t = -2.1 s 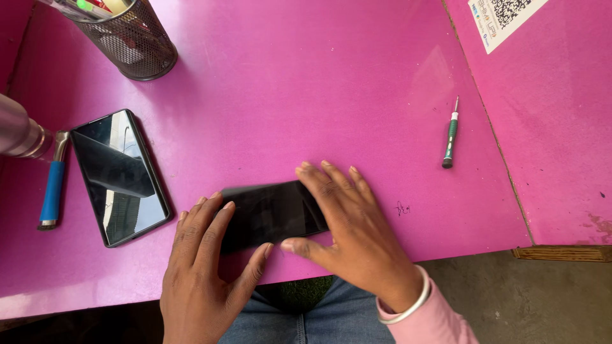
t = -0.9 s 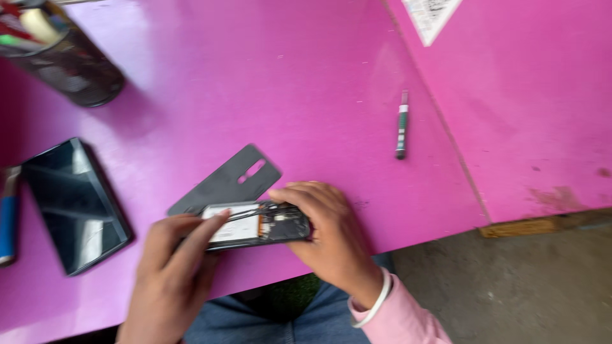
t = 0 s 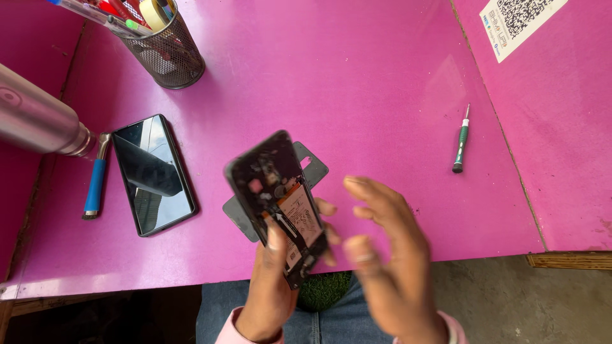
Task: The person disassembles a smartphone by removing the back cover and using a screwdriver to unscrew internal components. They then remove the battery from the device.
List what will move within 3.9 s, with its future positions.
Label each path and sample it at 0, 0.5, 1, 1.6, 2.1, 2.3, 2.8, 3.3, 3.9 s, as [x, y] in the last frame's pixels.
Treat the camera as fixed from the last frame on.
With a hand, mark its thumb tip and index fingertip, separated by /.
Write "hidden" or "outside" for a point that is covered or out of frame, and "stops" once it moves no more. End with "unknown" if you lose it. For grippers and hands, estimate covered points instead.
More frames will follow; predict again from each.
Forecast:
black smartphone with exposed internals: [279, 208] [294, 215] [302, 225] [321, 226] [303, 226] [304, 225] [304, 225] [303, 226] [333, 224]
black phone back cover: [274, 192] [274, 192] [274, 192] [284, 169] stops
green precision screwdriver: [463, 140] [463, 140] [463, 140] [463, 140] [463, 140] [463, 140] [431, 160] [427, 188] [446, 196]
left hand: [280, 232]/[306, 185] [246, 212]/[291, 178] [221, 209]/[228, 164] [248, 202]/[246, 177] [301, 260]/[278, 210] [302, 259]/[280, 212] [302, 260]/[278, 201] [299, 263]/[272, 186] [308, 256]/[280, 217]
right hand: [365, 244]/[356, 188] [326, 252]/[330, 219] [349, 231]/[351, 207] [363, 202]/[363, 184] [389, 184]/[410, 172] [425, 176]/[450, 151] [434, 182]/[445, 163] [433, 194]/[465, 178] [411, 209]/[486, 196]

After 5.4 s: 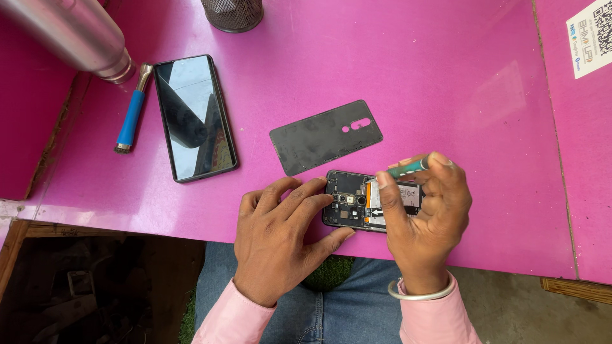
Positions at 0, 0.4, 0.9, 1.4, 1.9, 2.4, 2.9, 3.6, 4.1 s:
green precision screwdriver: [404, 169] [404, 164] [392, 169] [424, 165] [384, 193] [407, 178] [407, 179] [429, 175] [435, 175]
left hand: [350, 235]/[325, 197] [347, 235]/[324, 196] [344, 235]/[322, 197] [342, 235]/[320, 196] [327, 233]/[321, 216] [328, 236]/[296, 241] [321, 236]/[291, 231] [192, 19]/outside outside
right hand: [385, 180]/[436, 156] [387, 176]/[445, 144] [381, 179]/[431, 154] [407, 177]/[489, 152] [374, 209]/[439, 153] [390, 191]/[470, 158] [392, 188]/[475, 164] [402, 186]/[487, 167] [406, 187]/[494, 169]

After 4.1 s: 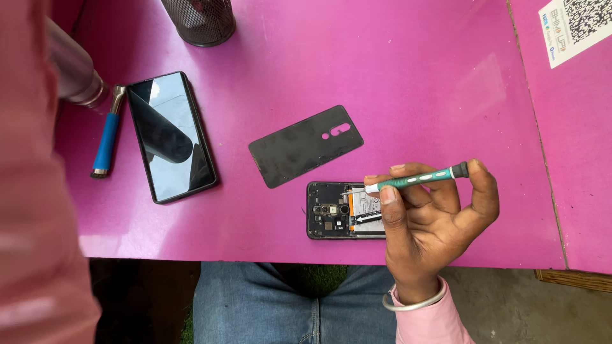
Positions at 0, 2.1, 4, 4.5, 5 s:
black smartphone with exposed internals: [362, 211] [362, 211] [353, 225] [354, 225] [366, 212]
green precision screwdriver: [409, 181] [395, 175] hidden hidden hidden
right hand: [388, 190]/[469, 169] [422, 206]/[379, 186] [393, 217]/[387, 142] [393, 220]/[385, 143] [379, 167]/[399, 143]

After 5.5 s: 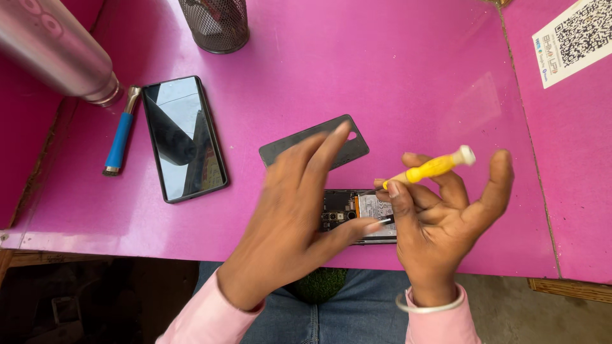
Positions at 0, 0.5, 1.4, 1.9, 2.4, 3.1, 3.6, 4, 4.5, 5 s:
black smartphone with exposed internals: [369, 217] [372, 218] [387, 224] [386, 224] [382, 224] [376, 222] stops
yellow screwdriver with white cap: [426, 170] [407, 186] [402, 188] [408, 191] [407, 190] [405, 187] [406, 189] [401, 190] [415, 190] [410, 190]
left hand: [373, 231]/[341, 128] [350, 253]/[325, 171] [366, 255]/[346, 185] [364, 254]/[343, 186] [358, 253]/[338, 185] [352, 253]/[333, 185] [353, 253]/[335, 190] [352, 254]/[333, 194] [352, 253]/[335, 198] [353, 253]/[336, 198]
right hand: [389, 192]/[458, 161] [386, 198]/[444, 174] [390, 199]/[425, 170] [390, 201]/[439, 176] [393, 197]/[439, 173] [395, 198]/[440, 173] [389, 199]/[439, 172] [386, 197]/[440, 172] [399, 196]/[457, 175] [396, 197]/[451, 175]

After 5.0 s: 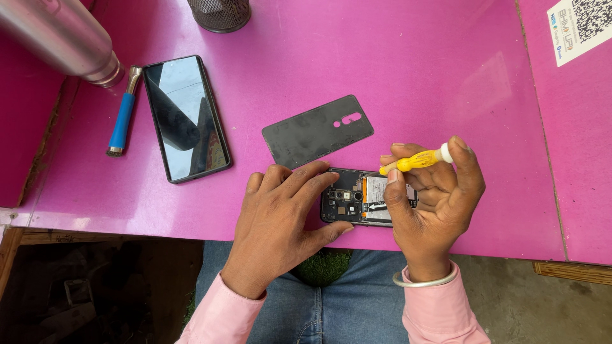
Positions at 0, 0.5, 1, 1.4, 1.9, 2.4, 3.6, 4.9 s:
yellow screwdriver with white cap: [409, 163] [403, 165] [400, 159] [396, 157] [388, 159] [373, 154] [358, 143] [354, 148]
left hand: [348, 231]/[331, 174] [348, 232]/[330, 175] [345, 230]/[328, 174] [340, 230]/[323, 173] [338, 232]/[303, 135] [346, 233]/[309, 134] [351, 234]/[316, 139] [350, 233]/[318, 140]
right hand: [395, 172]/[453, 145] [385, 177]/[441, 149] [382, 173]/[435, 142] [380, 170]/[439, 136] [370, 173]/[433, 143] [359, 168]/[410, 140] [341, 152]/[378, 113] [340, 149]/[344, 117]

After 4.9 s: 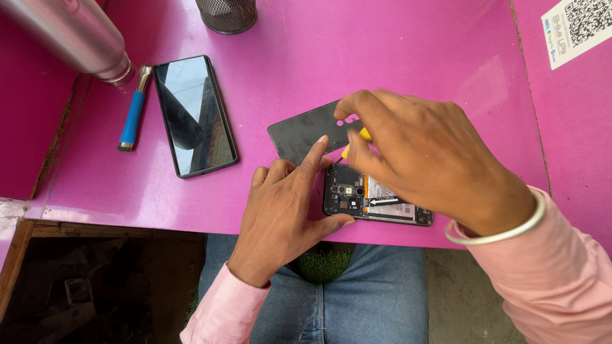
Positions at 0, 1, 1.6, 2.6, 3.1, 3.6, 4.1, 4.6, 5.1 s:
yellow screwdriver with white cap: [357, 142] [352, 134] [365, 147] [366, 150] [378, 155] [413, 152] stops
left hand: [352, 228]/[321, 136] [352, 228]/[321, 137] [352, 227]/[323, 139] [352, 229]/[323, 141] [331, 187]/[325, 157] [336, 172]/[335, 164] [335, 181]/[330, 181] [325, 147]/[317, 148] [292, 127]/[291, 125]
right hand: [343, 144]/[347, 113] [347, 143]/[370, 102] [355, 160]/[393, 129] [352, 163]/[400, 133] [360, 167]/[419, 135] [389, 156]/[462, 137] [392, 153]/[466, 137] [394, 153]/[466, 138] [392, 154]/[460, 138]

